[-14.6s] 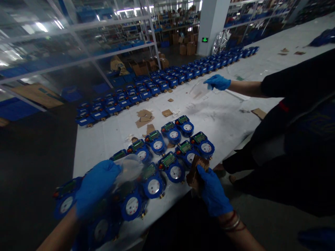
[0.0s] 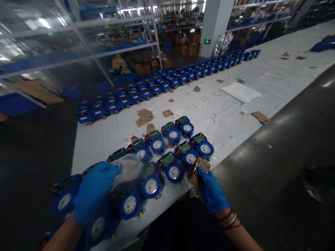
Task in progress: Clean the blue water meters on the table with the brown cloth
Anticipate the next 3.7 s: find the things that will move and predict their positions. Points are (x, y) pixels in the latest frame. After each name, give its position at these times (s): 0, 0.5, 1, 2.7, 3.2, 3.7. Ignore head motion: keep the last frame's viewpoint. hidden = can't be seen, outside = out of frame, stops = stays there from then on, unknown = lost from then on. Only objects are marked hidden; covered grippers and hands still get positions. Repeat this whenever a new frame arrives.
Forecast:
clear plastic cup: hidden (127, 168) (129, 168) (134, 169) stops

